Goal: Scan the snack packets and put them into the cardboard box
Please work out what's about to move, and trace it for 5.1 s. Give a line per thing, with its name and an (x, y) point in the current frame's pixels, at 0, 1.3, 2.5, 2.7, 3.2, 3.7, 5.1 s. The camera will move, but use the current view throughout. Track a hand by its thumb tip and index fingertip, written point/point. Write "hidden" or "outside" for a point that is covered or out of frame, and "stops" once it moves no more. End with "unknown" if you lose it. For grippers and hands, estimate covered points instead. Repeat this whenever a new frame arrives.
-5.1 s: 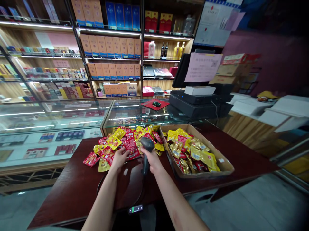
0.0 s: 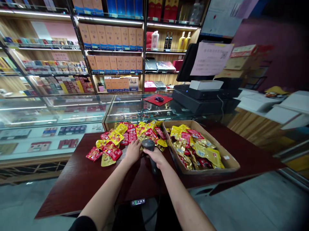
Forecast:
dark gray barcode scanner: (150, 151) (154, 148) (154, 141) (142, 153) (141, 152) (142, 152) (142, 156)
gold snack packet: (141, 145) (137, 145) (137, 132) (140, 126) (141, 127) (141, 128) (137, 136)
left hand: (142, 150)/(143, 143) (138, 147)/(136, 144) (137, 130)/(134, 130) (138, 124)/(136, 123) (140, 125)/(136, 125) (140, 128)/(136, 127) (139, 133)/(136, 132)
right hand: (143, 150)/(144, 148) (148, 146)/(147, 141) (146, 141)/(147, 139) (133, 153)/(134, 152) (133, 152)/(134, 154) (133, 152)/(135, 153) (133, 155)/(135, 158)

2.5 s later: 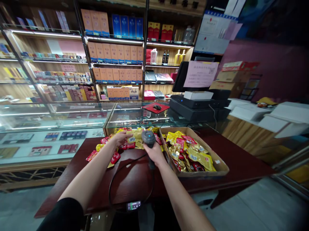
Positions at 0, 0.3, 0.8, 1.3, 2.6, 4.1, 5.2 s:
dark gray barcode scanner: (150, 144) (138, 155) (138, 154) (139, 154) (138, 159) (180, 140) (142, 160)
gold snack packet: (135, 137) (137, 131) (138, 131) (139, 133) (135, 141) (160, 130) hidden
left hand: (135, 135)/(132, 134) (136, 129)/(134, 128) (137, 130)/(134, 129) (137, 132)/(134, 131) (137, 137)/(134, 137) (160, 126)/(158, 128) (122, 152)/(123, 148)
right hand: (143, 144)/(143, 142) (130, 155)/(131, 154) (130, 154)/(131, 156) (131, 153)/(132, 155) (130, 157)/(132, 160) (174, 135)/(173, 135) (135, 158)/(136, 158)

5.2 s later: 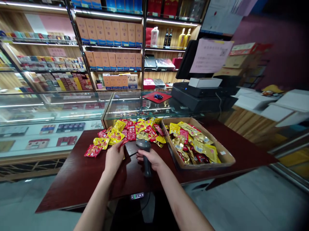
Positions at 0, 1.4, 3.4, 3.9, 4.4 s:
dark gray barcode scanner: (145, 153) (151, 142) (156, 138) (193, 131) (185, 128)
red snack packet: (121, 144) (140, 124) (145, 134) (184, 128) (186, 136)
left hand: (123, 145)/(124, 141) (142, 124)/(138, 124) (147, 131)/(142, 132) (179, 127)/(173, 124) (168, 126)/(163, 124)
right hand: (137, 151)/(139, 151) (142, 142)/(143, 143) (151, 134)/(152, 133) (186, 127)/(188, 128) (178, 125)/(178, 125)

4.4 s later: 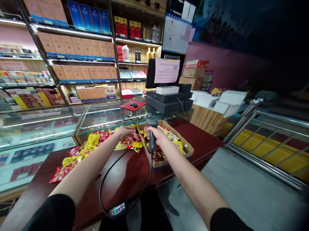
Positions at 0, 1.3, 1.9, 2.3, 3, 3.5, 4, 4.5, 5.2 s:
dark gray barcode scanner: (152, 130) (113, 158) (122, 152) (124, 149) (117, 147) (112, 167) (112, 167) (112, 166) (141, 139)
gold snack packet: hidden (99, 163) (102, 155) (103, 159) (98, 140) (108, 149) (107, 150) (105, 150) (123, 143)
left hand: (138, 131)/(135, 129) (99, 167)/(101, 161) (102, 148)/(106, 151) (109, 155)/(109, 152) (108, 134)/(107, 133) (114, 144)/(112, 143) (114, 146)/(111, 145) (113, 147)/(110, 145) (127, 138)/(126, 137)
right hand: (146, 129)/(146, 129) (107, 160)/(107, 158) (118, 153)/(117, 150) (118, 150)/(118, 147) (108, 150)/(110, 150) (104, 170)/(105, 173) (105, 171)/(106, 174) (104, 171)/(105, 173) (135, 137)/(136, 136)

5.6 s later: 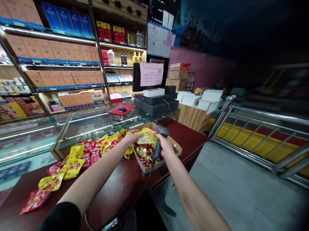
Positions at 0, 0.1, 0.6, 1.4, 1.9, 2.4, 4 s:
dark gray barcode scanner: (160, 138) (163, 138) (129, 147) (111, 167) (116, 164) (107, 176) (103, 180)
yellow snack packet: hidden hidden hidden (95, 166) (102, 157) (103, 151) (101, 151)
left hand: (146, 134)/(141, 132) (147, 134)/(143, 132) (102, 155)/(102, 150) (83, 168)/(88, 164) (100, 162)/(100, 157) (102, 154)/(99, 155) (99, 156)/(95, 156)
right hand: (155, 133)/(155, 133) (158, 134)/(158, 133) (121, 147)/(122, 145) (102, 168)/(104, 165) (111, 163)/(111, 161) (97, 178)/(101, 181) (92, 183)/(97, 186)

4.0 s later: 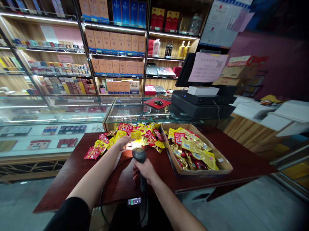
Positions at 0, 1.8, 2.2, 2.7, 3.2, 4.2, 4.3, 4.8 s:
dark gray barcode scanner: (140, 162) hidden (163, 137) (140, 146) (141, 150) (152, 147) (152, 147) (146, 149)
yellow snack packet: (136, 136) (175, 133) stops
yellow snack packet: (120, 135) (120, 135) (120, 135) (120, 135) (123, 138) (141, 141) (140, 141) (136, 136)
left hand: (136, 140)/(132, 138) (177, 128)/(173, 126) (145, 136)/(143, 132) (115, 139)/(115, 134) (126, 140)/(124, 139) (143, 142)/(142, 141) (143, 143)/(141, 141) (138, 138)/(135, 137)

